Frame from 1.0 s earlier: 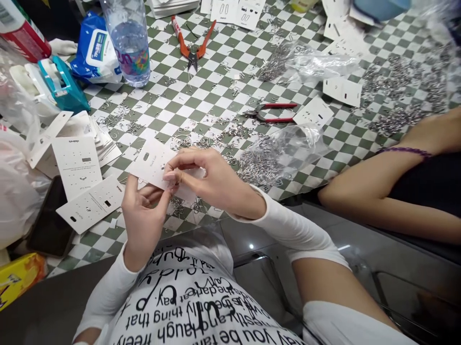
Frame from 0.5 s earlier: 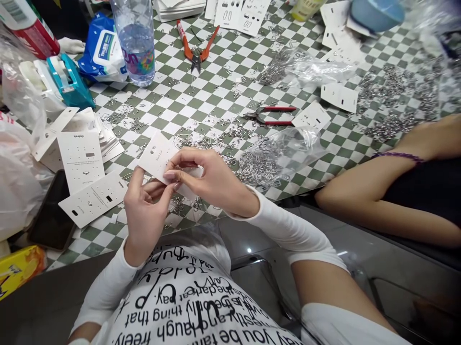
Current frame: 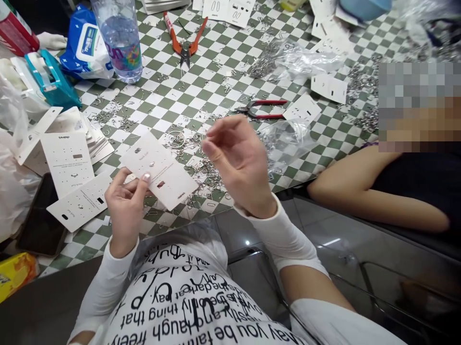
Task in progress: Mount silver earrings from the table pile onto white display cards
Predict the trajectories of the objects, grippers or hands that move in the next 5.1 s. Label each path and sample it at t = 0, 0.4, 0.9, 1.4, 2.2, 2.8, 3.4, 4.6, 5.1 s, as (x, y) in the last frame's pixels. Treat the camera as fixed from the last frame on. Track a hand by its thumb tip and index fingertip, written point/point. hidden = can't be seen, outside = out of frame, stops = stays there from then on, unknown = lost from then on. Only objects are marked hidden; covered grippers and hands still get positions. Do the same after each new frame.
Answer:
white earring display card: (158, 172) (137, 187) (173, 201) (163, 200) (148, 209) (146, 217) (147, 228) (152, 224) (169, 227)
small silver earring: hidden hidden hidden hidden hidden (194, 198) (156, 206) (161, 207) (168, 213)
left hand: (150, 173)/(141, 173) (132, 185)/(127, 182) (162, 200)/(157, 192) (153, 196)/(152, 200) (150, 203)/(147, 204) (147, 203)/(147, 204) (154, 209)/(154, 210) (156, 203)/(160, 205) (166, 211)/(165, 208)
right hand: (199, 147)/(208, 143) (212, 184)/(212, 178) (183, 216)/(185, 209) (197, 210)/(189, 201) (202, 197)/(198, 193) (198, 195)/(200, 197) (164, 208)/(166, 209) (167, 216)/(168, 210) (171, 219)/(169, 216)

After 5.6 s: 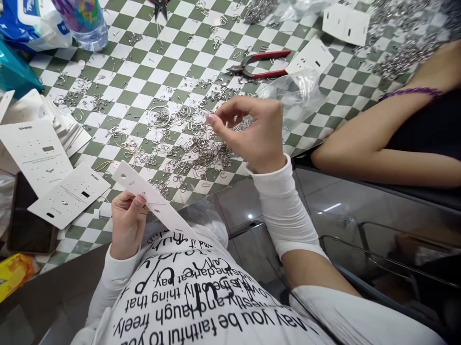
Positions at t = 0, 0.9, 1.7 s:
white earring display card: (153, 202) (123, 200) (128, 222)
left hand: (142, 197)/(142, 200) (123, 186)/(127, 191) (131, 194)/(134, 198)
right hand: (203, 120)/(210, 126) (178, 134)/(178, 136) (150, 198)/(160, 203)

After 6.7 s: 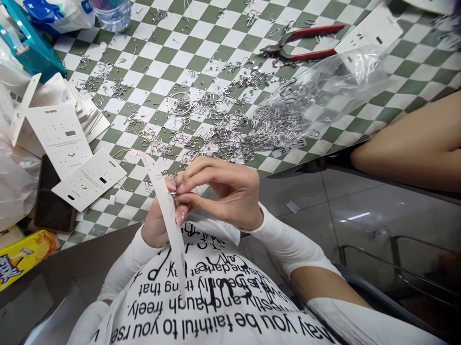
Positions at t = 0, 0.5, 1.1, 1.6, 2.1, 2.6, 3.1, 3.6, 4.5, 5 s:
white earring display card: (166, 213) (170, 211) (166, 211) (169, 210) (168, 208) (168, 207) (169, 206) (172, 205) (178, 170) (172, 171)
small silver earring: (172, 195) (176, 194) (174, 194) (176, 194) (181, 193) (177, 194) (178, 194) (179, 194) (174, 165) (168, 164)
left hand: (168, 183)/(171, 192) (174, 185)/(175, 191) stops
right hand: (177, 201)/(181, 195) (184, 199)/(187, 195) (190, 196)/(194, 193) (186, 200)/(189, 195) (184, 200)/(183, 195) (188, 195)/(192, 192) (188, 196)/(189, 193) (187, 196)/(188, 196) (192, 183)/(199, 193) (188, 180)/(191, 186)

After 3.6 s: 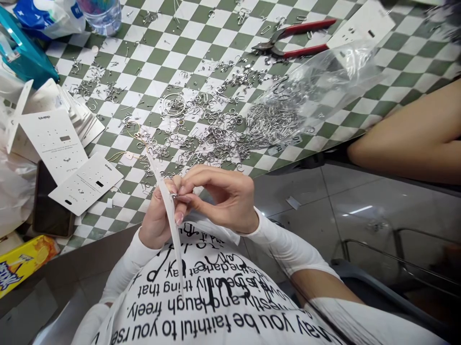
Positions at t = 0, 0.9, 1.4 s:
white earring display card: (169, 207) (173, 172) (167, 173)
small silver earring: (174, 196) (169, 167) (163, 167)
left hand: (168, 189)/(174, 195) (146, 164)/(153, 190) (124, 168)/(136, 182)
right hand: (182, 198)/(182, 198) (187, 185)/(195, 194) (183, 182)/(187, 187)

